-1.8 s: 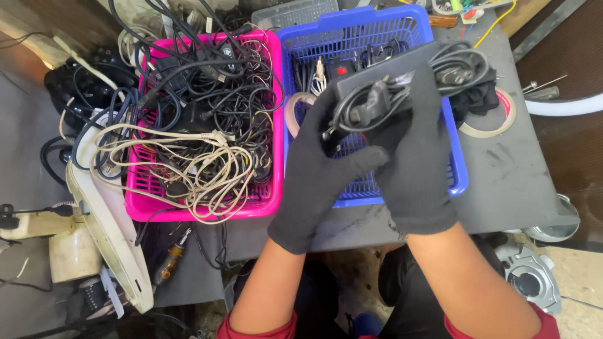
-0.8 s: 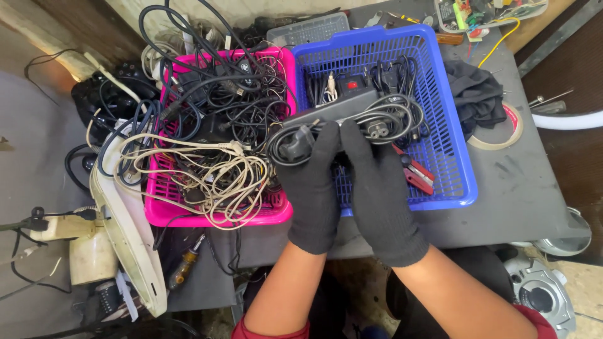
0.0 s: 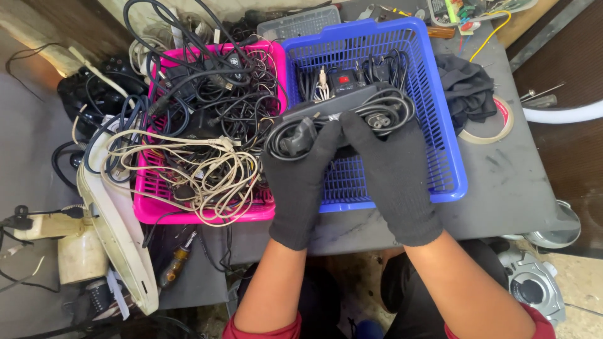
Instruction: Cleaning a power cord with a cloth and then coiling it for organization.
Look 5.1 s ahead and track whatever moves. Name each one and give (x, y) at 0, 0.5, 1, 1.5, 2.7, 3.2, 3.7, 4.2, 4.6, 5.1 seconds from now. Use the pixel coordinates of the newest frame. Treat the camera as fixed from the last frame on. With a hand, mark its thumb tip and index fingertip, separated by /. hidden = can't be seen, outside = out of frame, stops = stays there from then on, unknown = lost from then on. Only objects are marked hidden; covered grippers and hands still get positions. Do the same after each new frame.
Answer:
black power adapter with coiled cord: (337, 121) (288, 117) (291, 115) (291, 116) (284, 114) (282, 114) (281, 112) (279, 112) stops
roll of clear tape: (325, 139) (325, 139) (325, 139) (329, 149) (344, 142) (355, 155) (337, 126) (348, 141) (355, 140) (335, 148)
left hand: (334, 125)/(317, 109) (281, 120)/(269, 113) (280, 114)/(253, 107) (276, 116)/(252, 108) (277, 118)/(261, 109) (278, 117)/(258, 108) (273, 118)/(260, 109) stops
right hand: (348, 113)/(356, 102) (361, 128)/(354, 95) (342, 112)/(348, 109) (326, 116)/(332, 110) (355, 119)/(342, 118) (346, 141)/(334, 151) (355, 150)/(325, 86) (356, 143)/(326, 88) (364, 127)/(371, 71) (335, 186)/(336, 85)

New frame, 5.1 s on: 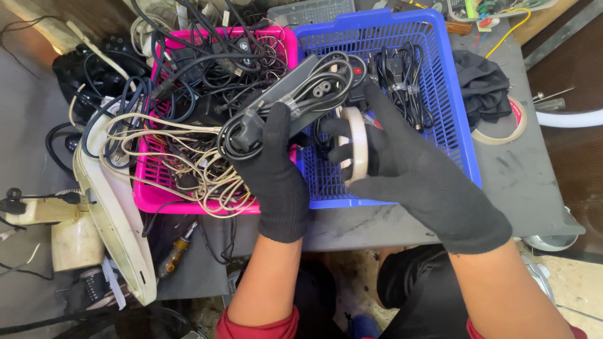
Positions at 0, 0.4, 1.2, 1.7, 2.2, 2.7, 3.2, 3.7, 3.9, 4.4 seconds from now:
black power adapter with coiled cord: (288, 104) (288, 103) (302, 103) (309, 102) (309, 104) (314, 104) (313, 103) (313, 102) (310, 101) (293, 97)
roll of clear tape: (353, 144) (374, 116) (343, 146) (350, 146) (337, 143) (335, 141) (335, 137) (337, 140) (339, 141) (319, 162)
left hand: (282, 109)/(270, 104) (284, 108)/(268, 101) (297, 109)/(275, 101) (306, 112)/(274, 94) (305, 113)/(276, 96) (308, 115)/(281, 97) (309, 112)/(291, 96) (307, 110)/(281, 95) (306, 109)/(282, 96) (291, 110)/(277, 103)
right hand: (349, 184)/(355, 78) (349, 157)/(346, 138) (345, 179)/(338, 196) (346, 183)/(332, 195) (337, 162)/(338, 193) (331, 157)/(338, 187) (330, 147)/(338, 180) (333, 150)/(349, 193) (341, 156)/(351, 184) (335, 188)/(311, 191)

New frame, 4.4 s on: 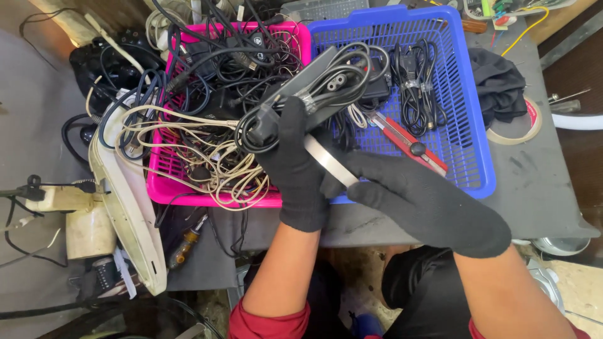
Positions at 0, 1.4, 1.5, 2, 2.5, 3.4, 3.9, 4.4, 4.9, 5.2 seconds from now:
black power adapter with coiled cord: (306, 96) (328, 96) (328, 96) (326, 97) (330, 99) (309, 92) (297, 92) (299, 93) (301, 93) (310, 92)
roll of clear tape: (331, 161) (350, 166) (350, 165) (350, 167) (351, 168) (342, 159) (337, 156) (338, 157) (339, 157) (375, 150)
left hand: (303, 109)/(289, 101) (320, 102)/(301, 90) (319, 101)/(299, 88) (318, 102)/(297, 90) (323, 103)/(303, 89) (297, 99)/(288, 95) (301, 111)/(285, 98) (287, 100)/(276, 96) (292, 104)/(280, 99) (300, 101)/(290, 93)
right hand: (348, 188)/(322, 190) (376, 155)/(369, 165) (384, 151)/(375, 164) (368, 168)/(361, 161) (385, 169)/(367, 166) (397, 177)/(387, 178) (400, 186)/(384, 181) (437, 216)/(415, 199) (361, 188)/(352, 169) (392, 185)/(384, 183)

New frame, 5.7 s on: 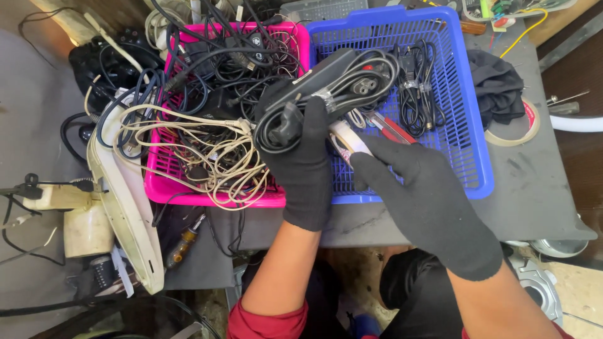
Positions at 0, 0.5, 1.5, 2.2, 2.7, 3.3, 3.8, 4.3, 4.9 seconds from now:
black power adapter with coiled cord: (323, 97) (337, 102) (326, 98) (327, 98) (328, 100) (322, 97) (326, 99) (327, 100) (340, 98)
roll of clear tape: (351, 145) (377, 159) (358, 142) (363, 138) (363, 135) (340, 138) (341, 145) (342, 152) hidden
left hand: (316, 103)/(287, 85) (332, 111)/(293, 87) (319, 100)/(302, 87) (322, 104)/(299, 89) (321, 107)/(300, 93) (309, 104)/(294, 86) (307, 109)/(303, 93) (306, 107)/(306, 97) (313, 102)/(316, 99)
right hand: (357, 158)/(365, 185) (382, 126)/(400, 183) (374, 143)/(382, 175) (353, 130)/(349, 139) (343, 126)/(345, 143) (358, 134)/(358, 153) (341, 132)/(348, 163) (343, 132)/(363, 168) (352, 138)/(366, 170)

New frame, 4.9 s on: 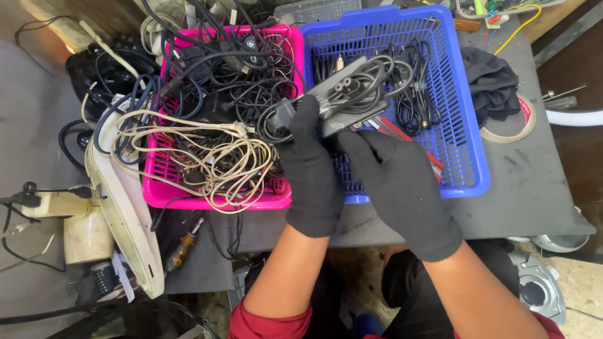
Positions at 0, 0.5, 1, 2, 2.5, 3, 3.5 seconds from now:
black power adapter with coiled cord: (334, 99) (339, 96) (349, 106) (350, 107) (370, 130) (366, 130) (377, 124)
roll of clear tape: hidden hidden hidden hidden (358, 89) (368, 169) (362, 173)
left hand: (307, 103)/(311, 100) (312, 101)/(310, 96) (321, 102)/(326, 106) (320, 105)/(335, 108) (351, 113)/(345, 104) (354, 100)/(347, 95) (362, 111)/(358, 112)
right hand: (348, 138)/(362, 170) (348, 130)/(364, 161) (352, 134)/(348, 146) (357, 143)/(352, 131) (412, 115)/(394, 99) (392, 159)/(393, 134) (395, 167)/(439, 67)

